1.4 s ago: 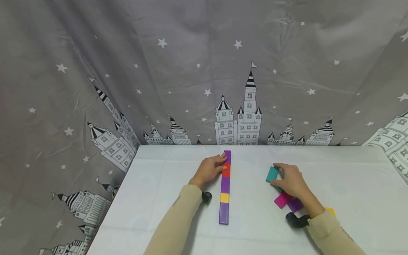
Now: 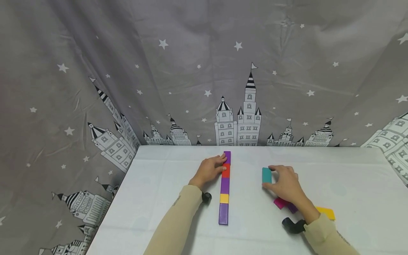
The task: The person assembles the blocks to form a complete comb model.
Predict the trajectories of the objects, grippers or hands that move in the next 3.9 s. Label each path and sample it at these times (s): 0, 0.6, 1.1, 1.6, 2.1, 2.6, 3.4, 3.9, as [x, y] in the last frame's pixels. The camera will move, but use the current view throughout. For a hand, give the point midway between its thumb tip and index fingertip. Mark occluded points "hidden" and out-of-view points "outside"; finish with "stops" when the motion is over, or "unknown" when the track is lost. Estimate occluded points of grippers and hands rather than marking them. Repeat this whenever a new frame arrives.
teal rectangular block: [267, 176] [253, 190] [238, 207] [231, 219] [227, 230] [226, 237] [224, 239] [223, 236]
right hand: [258, 175] [244, 189] [229, 207] [221, 218] [216, 230] [215, 238] stops

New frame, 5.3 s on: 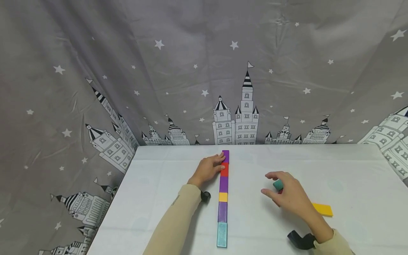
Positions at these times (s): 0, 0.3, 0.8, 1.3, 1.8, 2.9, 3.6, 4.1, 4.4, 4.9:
teal rectangular block: [279, 184] [279, 184] [279, 184] [279, 184] [279, 184] [269, 166] [253, 158] [246, 155] [243, 155] [240, 154]
right hand: [256, 183] [268, 173] [278, 169] [279, 175] [278, 181] [266, 167] [250, 159] [242, 156] [240, 155] [236, 154]

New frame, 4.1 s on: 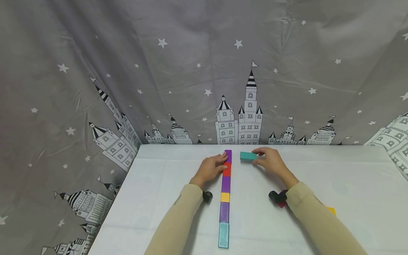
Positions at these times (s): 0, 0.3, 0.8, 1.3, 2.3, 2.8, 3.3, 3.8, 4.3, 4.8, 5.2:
teal rectangular block: [249, 156] [246, 155] [242, 154] [240, 153] stops
magenta rectangular block: [282, 205] [282, 205] [282, 205] [282, 205] [282, 205] [282, 205] [282, 205] [284, 199] [280, 195] [279, 195] [278, 192]
right hand: [245, 156] [242, 155] [238, 154] [236, 154] [250, 146] [269, 159] [277, 180] [275, 195] [271, 194] stops

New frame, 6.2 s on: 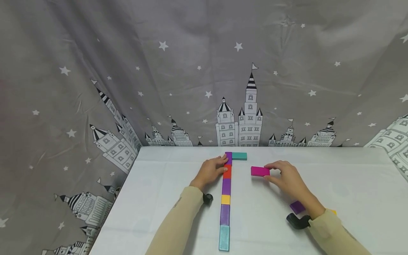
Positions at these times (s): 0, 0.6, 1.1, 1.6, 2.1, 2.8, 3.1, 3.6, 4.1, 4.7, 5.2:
magenta rectangular block: [260, 171] [249, 168] [244, 166] [240, 166] stops
right hand: [257, 172] [245, 167] [240, 166] [236, 165] [236, 165] [244, 158] [256, 158] [280, 170] [292, 188] [296, 198] [293, 202]

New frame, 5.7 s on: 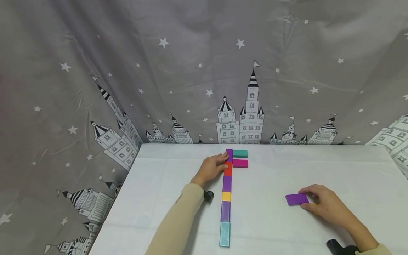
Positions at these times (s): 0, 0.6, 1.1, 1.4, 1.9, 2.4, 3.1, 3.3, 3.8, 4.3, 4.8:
purple rectangular block: [297, 199] [288, 187] [274, 180] [266, 178] [254, 173] [246, 173] [241, 174] stops
right hand: [291, 199] [283, 188] [269, 181] [261, 180] [249, 174] [242, 174] [236, 174] [236, 174] [236, 175] [244, 168] [267, 168]

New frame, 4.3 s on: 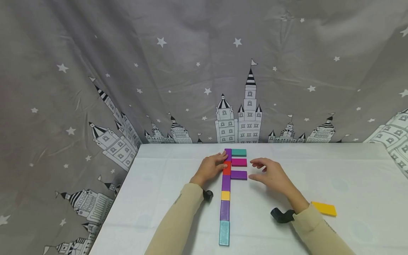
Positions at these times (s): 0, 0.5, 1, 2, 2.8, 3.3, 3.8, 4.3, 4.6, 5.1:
yellow rectangular block: [324, 209] [324, 209] [324, 209] [324, 209] [320, 211] [310, 203] [295, 197] [277, 194] [269, 192] [258, 188]
right hand: [242, 169] [265, 169] [290, 184] [314, 209] [316, 209] [308, 203] [293, 197] [276, 194] [268, 193] [256, 189]

